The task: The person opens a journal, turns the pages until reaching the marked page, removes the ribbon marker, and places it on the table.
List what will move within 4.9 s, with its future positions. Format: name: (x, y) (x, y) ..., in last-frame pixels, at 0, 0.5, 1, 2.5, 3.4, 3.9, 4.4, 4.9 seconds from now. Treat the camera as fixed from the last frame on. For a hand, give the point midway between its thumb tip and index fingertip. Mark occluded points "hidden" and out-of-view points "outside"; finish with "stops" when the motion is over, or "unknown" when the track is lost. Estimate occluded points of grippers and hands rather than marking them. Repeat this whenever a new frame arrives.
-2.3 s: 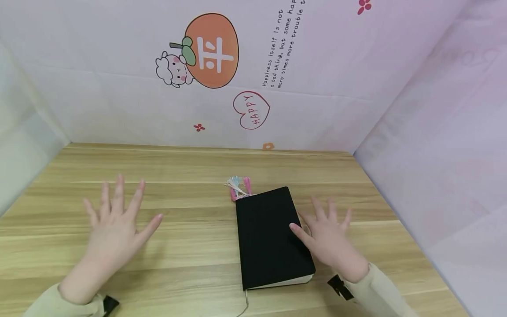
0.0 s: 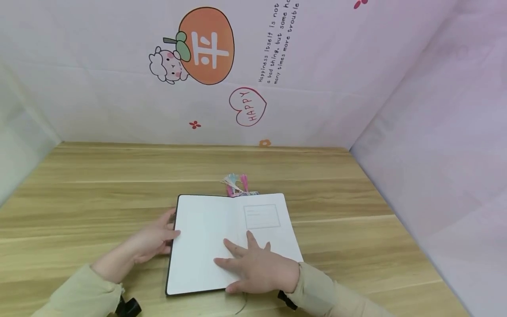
left hand: (183, 220) (186, 226) stops
right hand: (224, 277) (232, 278) (251, 245) (270, 209) (280, 216) (279, 210) (261, 212) (236, 241)

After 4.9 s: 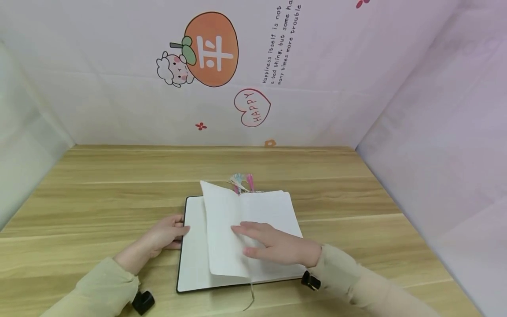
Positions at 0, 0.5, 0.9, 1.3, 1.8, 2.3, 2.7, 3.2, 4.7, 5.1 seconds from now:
right hand: (242, 239) (233, 261) (236, 258) (263, 211) (275, 205) (274, 209) (274, 211) (274, 219) (264, 209) (252, 223)

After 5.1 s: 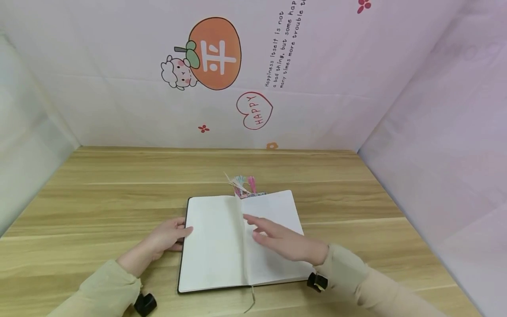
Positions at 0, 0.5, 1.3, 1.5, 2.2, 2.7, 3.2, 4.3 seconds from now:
right hand: (252, 224) (237, 257) (233, 267) (241, 259) (267, 227) (274, 214) (277, 209) (275, 217)

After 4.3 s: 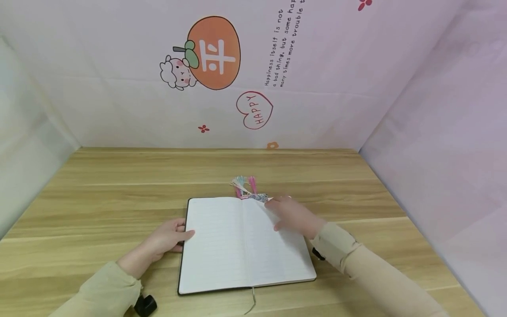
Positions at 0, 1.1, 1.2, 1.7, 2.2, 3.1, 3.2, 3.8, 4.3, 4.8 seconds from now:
right hand: (276, 218) (277, 233) (276, 235) (273, 226) (274, 213) (250, 227) (247, 233) (239, 253) (240, 254) (266, 213)

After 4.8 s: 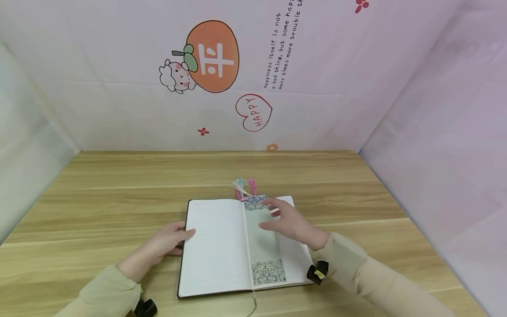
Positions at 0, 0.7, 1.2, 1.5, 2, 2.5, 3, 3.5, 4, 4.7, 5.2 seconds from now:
pale green patterned bookmark with pink tassel: (263, 240) (263, 239) (261, 239) (261, 239) (266, 228) (281, 216) (297, 209) (308, 208) (313, 211) stops
right hand: (266, 215) (276, 220) (273, 222) (272, 223) (278, 212) (293, 201) (308, 195) (318, 196) (320, 198) (322, 200) (294, 201)

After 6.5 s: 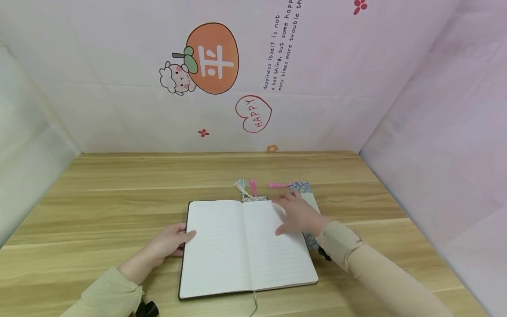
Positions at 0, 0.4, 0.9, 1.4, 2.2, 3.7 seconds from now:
right hand: (278, 217) (282, 221) (278, 225) (260, 221) (241, 263) (275, 220)

